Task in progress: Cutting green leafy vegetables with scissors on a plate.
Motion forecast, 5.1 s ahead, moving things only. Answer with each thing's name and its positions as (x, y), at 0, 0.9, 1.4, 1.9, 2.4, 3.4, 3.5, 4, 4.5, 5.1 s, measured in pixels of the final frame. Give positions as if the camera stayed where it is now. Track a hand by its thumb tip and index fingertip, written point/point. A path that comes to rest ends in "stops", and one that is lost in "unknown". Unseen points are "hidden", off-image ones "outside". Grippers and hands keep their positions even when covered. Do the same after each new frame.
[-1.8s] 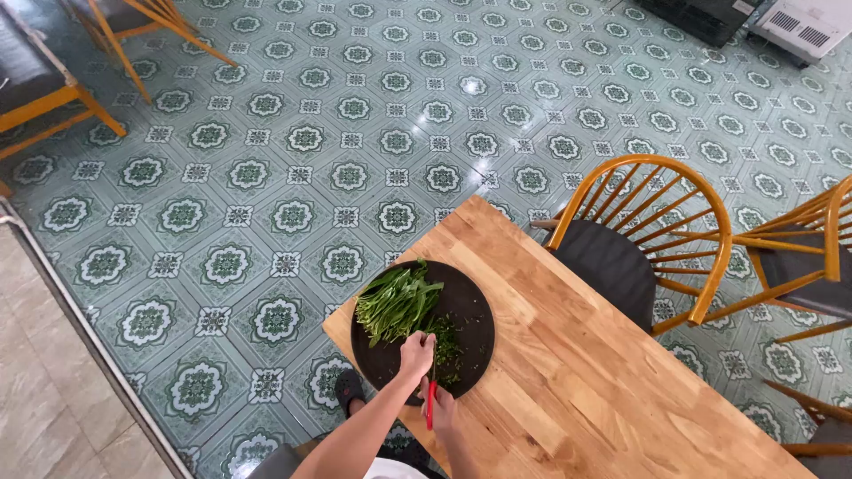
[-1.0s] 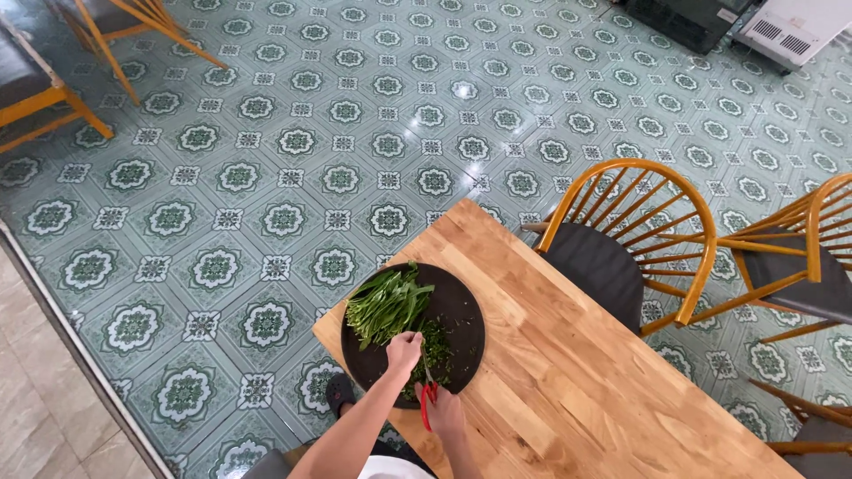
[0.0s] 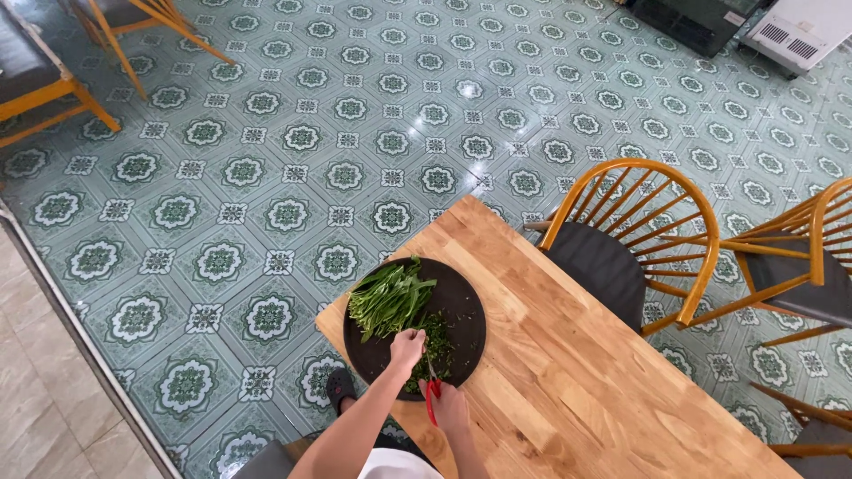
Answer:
red-handled scissors: (431, 377) (453, 361) (446, 347) (429, 335) (434, 331) (425, 339) (426, 338) (419, 335) (426, 337) (435, 335)
small bunch of green stems: (423, 341) (430, 366) (425, 355) (414, 346) (415, 338) (418, 343) (418, 343) (412, 345) (417, 346) (419, 350)
left hand: (423, 330)/(426, 343) (432, 361)/(434, 372) (430, 356)/(425, 363) (420, 340)/(419, 352) (419, 330)/(420, 345) (415, 334)/(424, 343) (410, 332)/(419, 338) (415, 338)/(420, 340) stops
right hand: (421, 380)/(437, 400) (433, 367)/(433, 362) (424, 358)/(425, 349) (412, 343)/(415, 340) (417, 333)/(422, 336) (410, 343)/(419, 340) (411, 343)/(422, 343) (417, 340)/(421, 343) stops

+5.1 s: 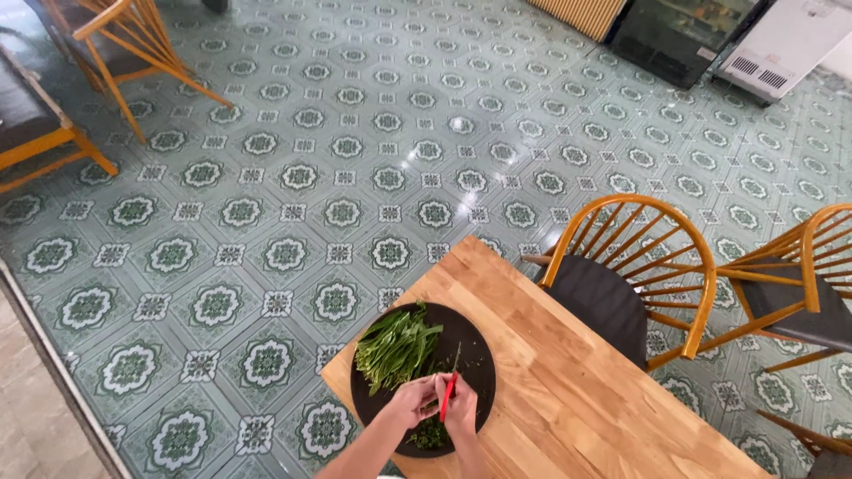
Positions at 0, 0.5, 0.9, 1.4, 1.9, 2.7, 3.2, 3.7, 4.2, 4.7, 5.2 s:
red-handled scissors: (453, 375) (464, 380) (456, 394) (449, 402) stops
small bunch of green stems: (434, 389) (438, 375) (447, 365) (442, 362) (442, 361) (441, 369) stops
left hand: (432, 377)/(441, 376) (436, 369)/(436, 367) (443, 357)/(447, 355) (439, 356)/(441, 354) (440, 356)/(438, 354) (438, 363)/(435, 364) (438, 362)/(434, 365) (439, 361)/(440, 364) (440, 364)/(441, 368) (436, 363)/(436, 369) (431, 362)/(433, 366)
right hand: (439, 378)/(438, 378) (447, 380)/(452, 376) (449, 395)/(439, 404) (447, 401)/(434, 425) (447, 401)/(435, 425) (446, 398)/(434, 425) (444, 398)/(436, 424) (442, 406)/(450, 406) (439, 398)/(444, 421) (436, 399)/(437, 424) (434, 407)/(450, 410)

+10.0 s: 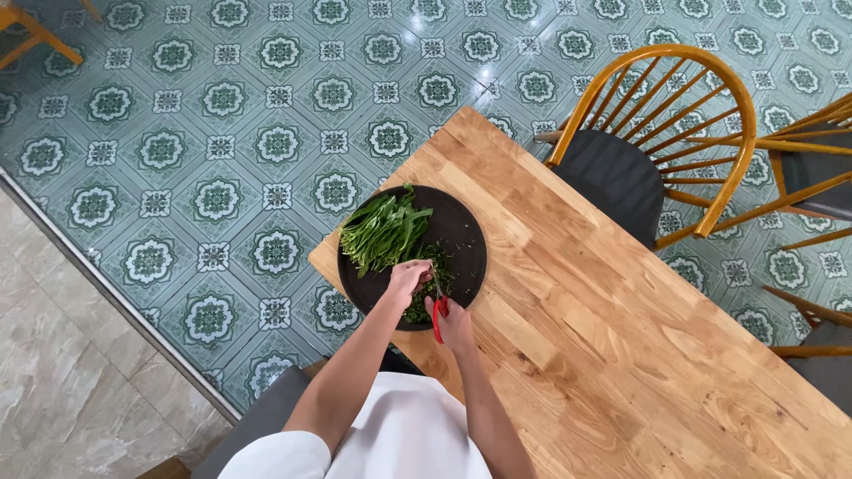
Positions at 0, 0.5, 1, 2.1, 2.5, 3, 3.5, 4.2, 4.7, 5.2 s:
small bunch of green stems: (430, 269) (431, 267) (432, 266) (434, 264) (433, 273) (444, 270) (435, 254) (427, 271) (430, 275) (433, 289)
left hand: (426, 264)/(432, 263) (431, 262)/(434, 266) (430, 263)/(431, 266) (434, 261)/(431, 264) (435, 271)/(432, 270) (447, 272)/(440, 275) (430, 258)/(439, 250) (425, 275)/(431, 271) (432, 284)/(426, 278) (442, 299)/(436, 295)
right hand: (426, 299)/(442, 316) (426, 298)/(440, 312) (428, 299)/(435, 317) (429, 295)/(434, 319) (438, 295)/(434, 314) (428, 303)/(444, 308) (414, 288)/(424, 302) (422, 290)/(430, 297) (429, 301)/(441, 307) (427, 308)/(439, 309)

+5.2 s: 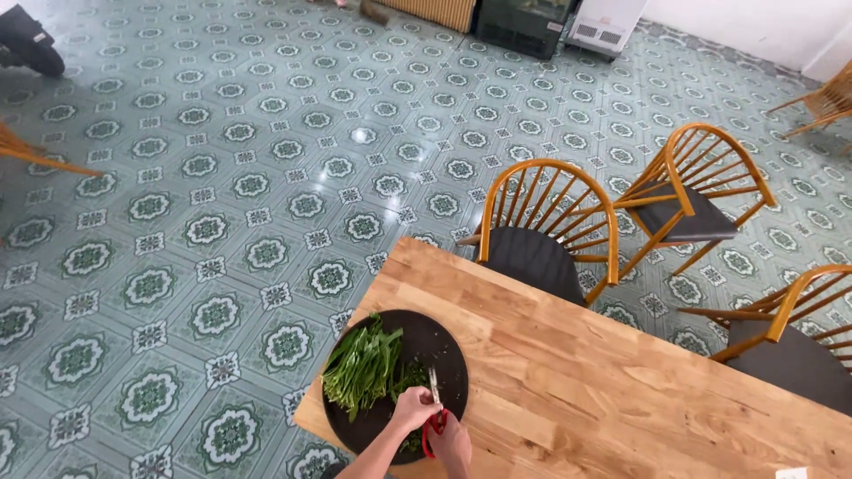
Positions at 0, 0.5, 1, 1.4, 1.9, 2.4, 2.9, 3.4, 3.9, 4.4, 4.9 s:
red-handled scissors: (437, 407) (424, 412) (420, 432) (412, 421) (407, 418) (429, 409) (437, 414) (433, 392) (393, 364) stops
small bunch of green stems: (429, 398) (423, 381) (420, 398) (411, 407) (398, 382) (408, 382) (406, 396) hidden hidden hidden hidden
handful of long green leaves: hidden hidden hidden hidden hidden hidden hidden (382, 355) (365, 362) (364, 372) (385, 375)
left hand: (441, 405)/(433, 403) (427, 378)/(423, 381) (428, 397)/(412, 403) (417, 417)/(416, 408) (401, 379)/(400, 374) (416, 381)/(411, 385) (413, 393)/(409, 395) (388, 380)/(385, 374) (363, 367)/(361, 367) (362, 381)/(361, 378) (385, 387)/(382, 388)
right hand: (429, 421)/(441, 417) (416, 418)/(428, 427) (410, 426)/(402, 439) (398, 429)/(412, 439) (396, 424)/(409, 431) (428, 423)/(440, 417) (429, 426)/(443, 429) (420, 400)/(421, 404) (382, 375)/(396, 375) (380, 366)/(396, 372) (384, 371)/(387, 375)

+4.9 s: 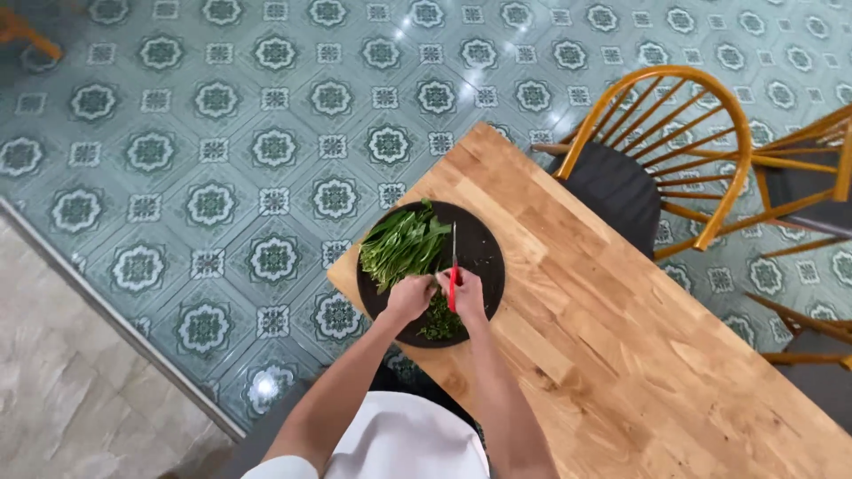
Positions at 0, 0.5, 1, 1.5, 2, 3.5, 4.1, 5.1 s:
handful of long green leaves: (437, 277) (423, 269) (431, 270) (425, 267) (434, 271) (435, 255) (437, 257) (451, 260)
left hand: (433, 288)/(430, 287) (417, 268)/(414, 282) (432, 266)/(428, 284) (429, 263)/(427, 267) (433, 268)/(429, 268) (433, 253)/(431, 265) (428, 242)/(433, 252) (452, 262)/(453, 268)

